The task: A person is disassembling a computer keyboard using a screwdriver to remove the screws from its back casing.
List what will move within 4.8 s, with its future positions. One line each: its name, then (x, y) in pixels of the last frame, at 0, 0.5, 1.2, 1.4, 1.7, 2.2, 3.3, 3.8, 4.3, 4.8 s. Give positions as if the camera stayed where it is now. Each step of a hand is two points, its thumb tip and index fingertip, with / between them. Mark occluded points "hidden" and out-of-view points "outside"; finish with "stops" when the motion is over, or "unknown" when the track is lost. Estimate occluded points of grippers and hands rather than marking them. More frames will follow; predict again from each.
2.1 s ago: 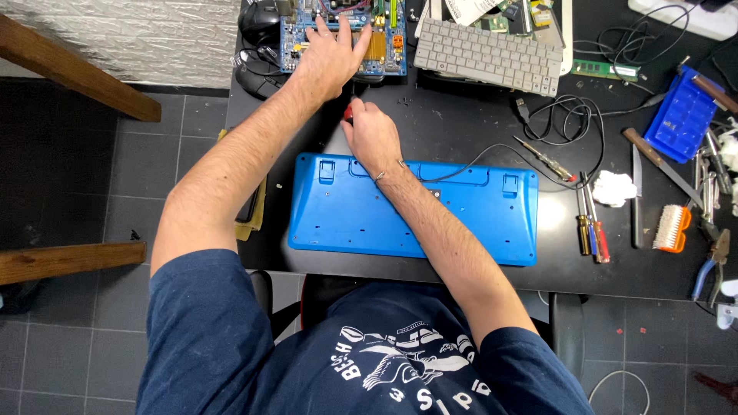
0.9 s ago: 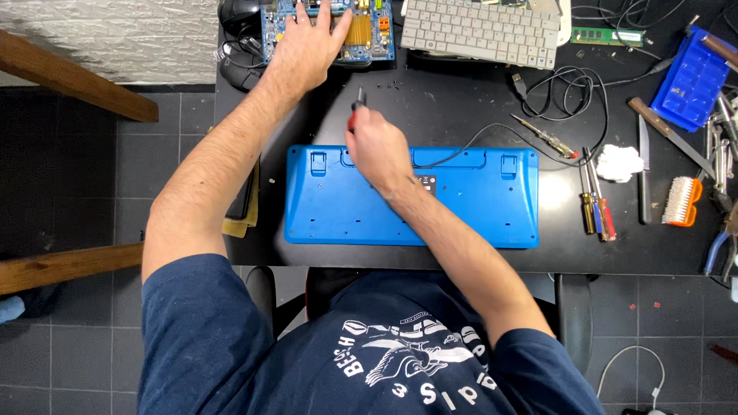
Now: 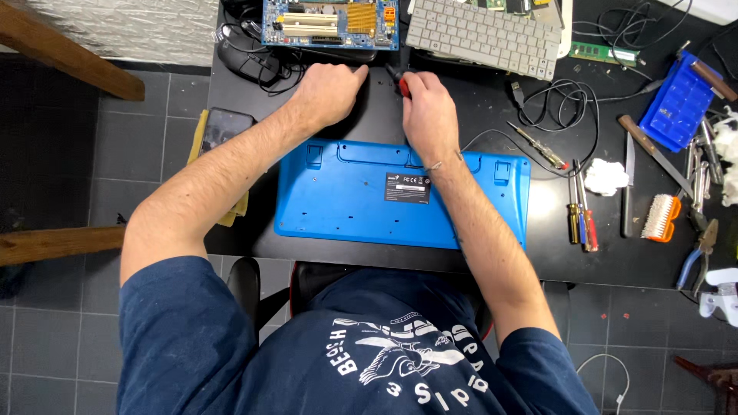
stubby red and black screwdriver: (401, 83) (389, 76) (405, 84) (410, 101) (429, 126) (455, 175) (397, 268) (402, 272) (404, 269) (401, 274)
left hand: (346, 87)/(355, 77) (352, 97)/(363, 69) (365, 84)/(379, 59) (371, 74)/(379, 63) (371, 73)/(369, 78) (363, 91)/(361, 93) (359, 263)/(361, 259) (366, 267)/(371, 265) stops
right hand: (408, 99)/(405, 77) (399, 87)/(392, 67) (415, 101)/(410, 79) (419, 114)/(414, 94) (435, 142)/(432, 121) (458, 194)/(466, 167) (390, 271)/(395, 261) (397, 275)/(401, 263) (401, 274)/(401, 260) (396, 279)/(398, 264)

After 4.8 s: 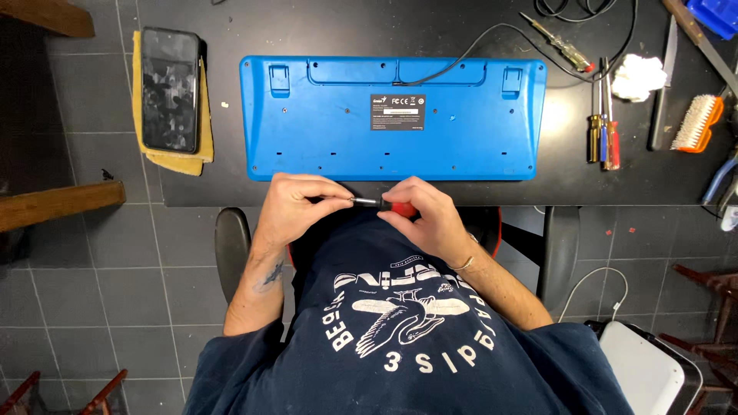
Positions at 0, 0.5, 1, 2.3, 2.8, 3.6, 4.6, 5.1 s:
stubby red and black screwdriver: (389, 206) (423, 183) (536, 166) (540, 164) (539, 157) hidden hidden hidden
tiny dark screw: hidden hidden (495, 141) (511, 147) (516, 149) hidden hidden hidden
left hand: (349, 200)/(351, 196) (390, 176)/(390, 167) (455, 187)/(473, 128) (479, 201)/(524, 158) (483, 202)/(520, 157) (472, 192)/(500, 170) (477, 188)/(503, 169) (476, 187)/(502, 169)
right hand: (384, 212)/(385, 196) (418, 188)/(421, 170) (519, 167)/(538, 151) (534, 174)/(548, 155) (537, 171)/(553, 154) (532, 180)/(552, 178) (547, 168)/(546, 168) (549, 173)/(548, 186)

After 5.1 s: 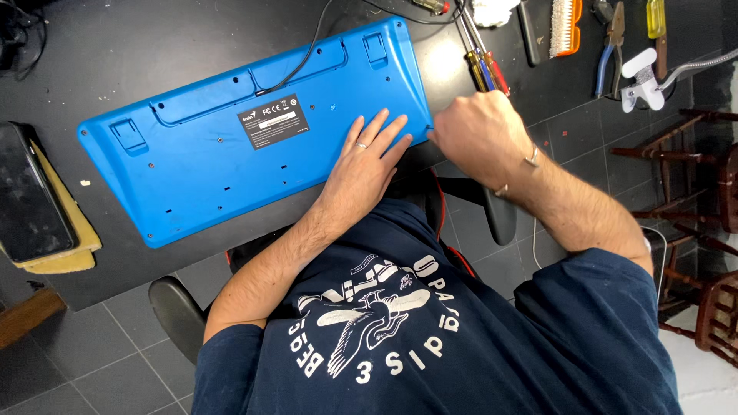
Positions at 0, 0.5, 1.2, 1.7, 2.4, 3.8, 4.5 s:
left hand: (393, 164)/(409, 138) (387, 159)/(397, 110) (393, 157)/(394, 100) (395, 155)/(395, 99) (394, 155)/(394, 100) outside outside
right hand: (450, 127)/(455, 138) (452, 124)/(453, 134) (457, 115)/(449, 122) (450, 124)/(452, 115) (431, 123)/(444, 116) (402, 158)/(400, 142) (393, 161)/(389, 136)

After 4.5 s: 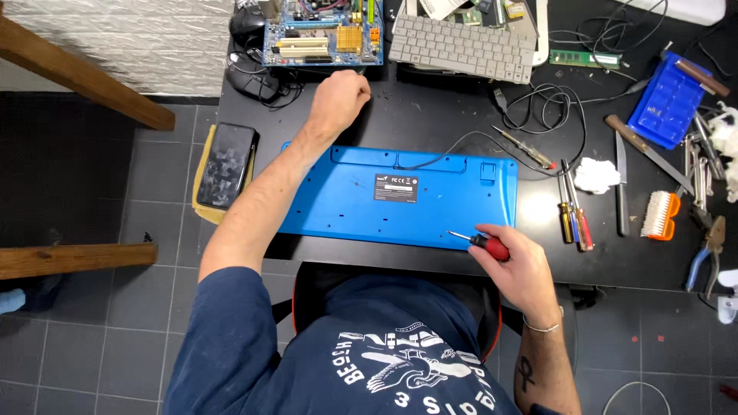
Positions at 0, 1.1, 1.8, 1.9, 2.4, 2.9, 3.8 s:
stubby red and black screwdriver: (483, 242) (410, 273) (413, 274) (416, 274) (440, 258) (538, 220) (543, 167)
tiny dark screw: hidden hidden (385, 259) (387, 259) (413, 236) (505, 200) (519, 161)
left hand: (367, 96)/(368, 96) (373, 254)/(378, 254) (383, 255)/(386, 255) (386, 254)/(389, 253) (402, 246)/(405, 210) (465, 174)/(497, 176) (495, 150)/(543, 162)
right hand: (472, 249)/(477, 229) (401, 279)/(404, 260) (404, 279)/(409, 264) (407, 278)/(410, 265) (427, 259)/(434, 246) (523, 220)/(535, 208) (542, 174)/(543, 157)

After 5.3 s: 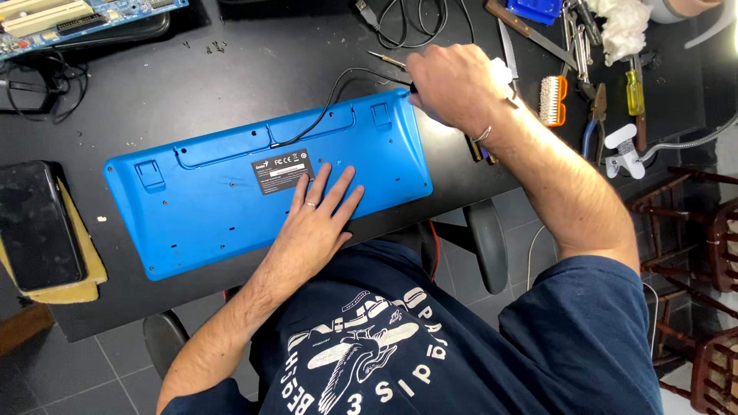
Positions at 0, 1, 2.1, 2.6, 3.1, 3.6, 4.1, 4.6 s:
stubby red and black screwdriver: (414, 89) hidden hidden (410, 91) (403, 108) (395, 128) (385, 151) (353, 209)
left hand: (344, 233)/(361, 188) (329, 217)/(360, 187) (331, 217)/(360, 188) (332, 217)/(361, 188) (331, 217)/(361, 188) (330, 218)/(360, 189) (346, 234)/(357, 200) (181, 67)/(194, 60)
right hand: (422, 85)/(431, 80) (430, 75)/(422, 80) (416, 92)/(425, 80) (409, 100)/(428, 80) (392, 84)/(424, 74) (403, 80)/(417, 78) (378, 165)/(372, 138) (351, 223)/(338, 199)

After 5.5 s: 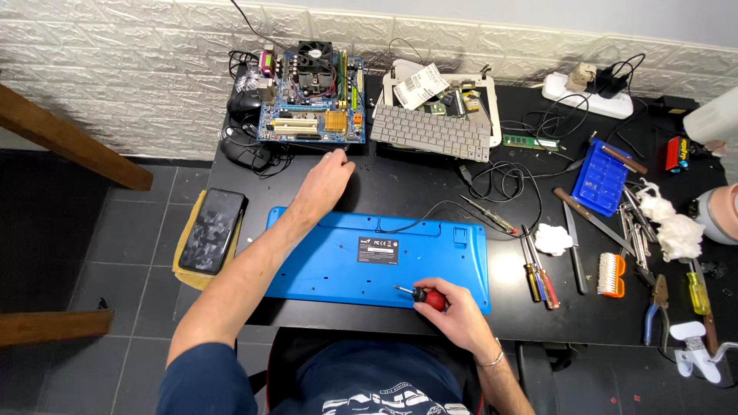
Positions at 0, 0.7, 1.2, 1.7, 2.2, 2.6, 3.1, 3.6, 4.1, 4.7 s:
stubby red and black screwdriver: (423, 296) (385, 307) (367, 318) (366, 321) (371, 308) (400, 270) (398, 238) (388, 230) (373, 224) hidden
tiny dark screw: hidden hidden hidden hidden hidden (373, 259) (373, 228) (369, 221) (366, 216) hidden
left hand: (341, 180)/(344, 175) (347, 298)/(349, 292) (331, 310)/(334, 306) (330, 312)/(332, 307) (340, 295)/(346, 289) (359, 273)/(343, 236) (397, 279)/(385, 231) (395, 277)/(379, 227) (387, 280)/(370, 232) (371, 302)/(376, 265)
right hand: (417, 305)/(413, 289) (378, 313)/(379, 297) (358, 329)/(360, 307) (356, 332)/(359, 313) (360, 313)/(362, 299) (385, 276)/(392, 258) (393, 242)/(395, 226) (391, 237)/(390, 224) (384, 213)/(381, 217) (389, 205)/(381, 213)

